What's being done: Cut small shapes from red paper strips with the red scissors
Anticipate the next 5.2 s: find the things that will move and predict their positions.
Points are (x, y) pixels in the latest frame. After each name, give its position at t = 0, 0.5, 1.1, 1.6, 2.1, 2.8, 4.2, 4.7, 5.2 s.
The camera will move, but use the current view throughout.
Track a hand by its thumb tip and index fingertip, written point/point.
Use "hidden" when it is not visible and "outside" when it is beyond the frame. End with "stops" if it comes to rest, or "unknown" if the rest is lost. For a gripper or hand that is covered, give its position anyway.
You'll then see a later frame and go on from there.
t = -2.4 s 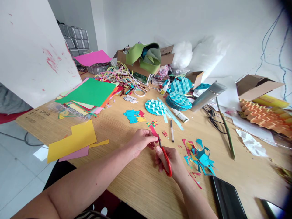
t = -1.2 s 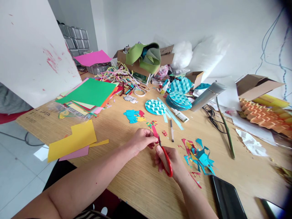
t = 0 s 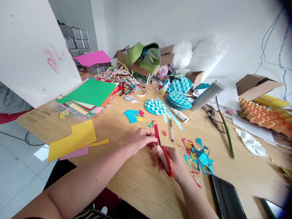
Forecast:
red paper strip: (156, 131) (159, 132) (162, 134) (163, 134) (164, 135) (166, 138) (166, 144) (165, 146) (163, 144)

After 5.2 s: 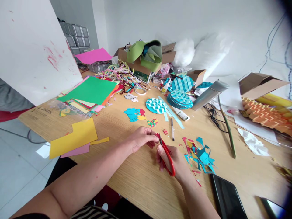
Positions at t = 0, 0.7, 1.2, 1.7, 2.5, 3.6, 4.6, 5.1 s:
red paper strip: (163, 143) (160, 141) (159, 139) (159, 139) (157, 140) (155, 142) stops

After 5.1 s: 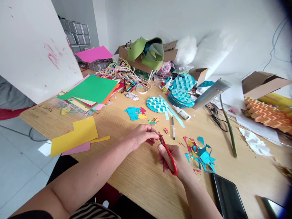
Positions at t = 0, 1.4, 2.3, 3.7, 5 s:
red-handled scissors: (168, 153) (180, 148) (180, 146) (178, 149) (165, 154)
red paper strip: (154, 141) (160, 137) (163, 136) (164, 142) (155, 126)
left hand: (160, 137)/(158, 136) (157, 131)/(155, 131) (148, 136)/(146, 138) (163, 145)/(161, 144) (158, 131)/(155, 130)
right hand: (154, 147)/(160, 161) (164, 138)/(165, 147) (164, 139)/(167, 144) (163, 143)/(167, 142) (154, 145)/(154, 159)

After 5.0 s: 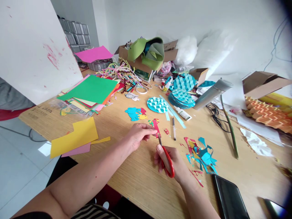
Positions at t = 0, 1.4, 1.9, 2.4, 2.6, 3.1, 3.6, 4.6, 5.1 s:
red paper strip: (156, 127) (156, 133) (156, 133) (156, 133) (155, 133) (157, 133) (157, 132) (159, 133) (159, 133)
left hand: (159, 132)/(156, 131) (161, 140)/(159, 140) stops

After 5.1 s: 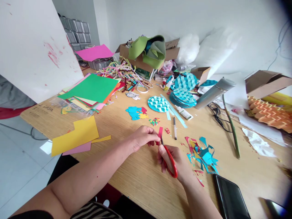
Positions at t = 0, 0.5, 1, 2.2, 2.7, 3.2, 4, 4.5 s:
red paper strip: (160, 133) (164, 133) (165, 134) (166, 137) (167, 140) (165, 142) (162, 139) (160, 137)

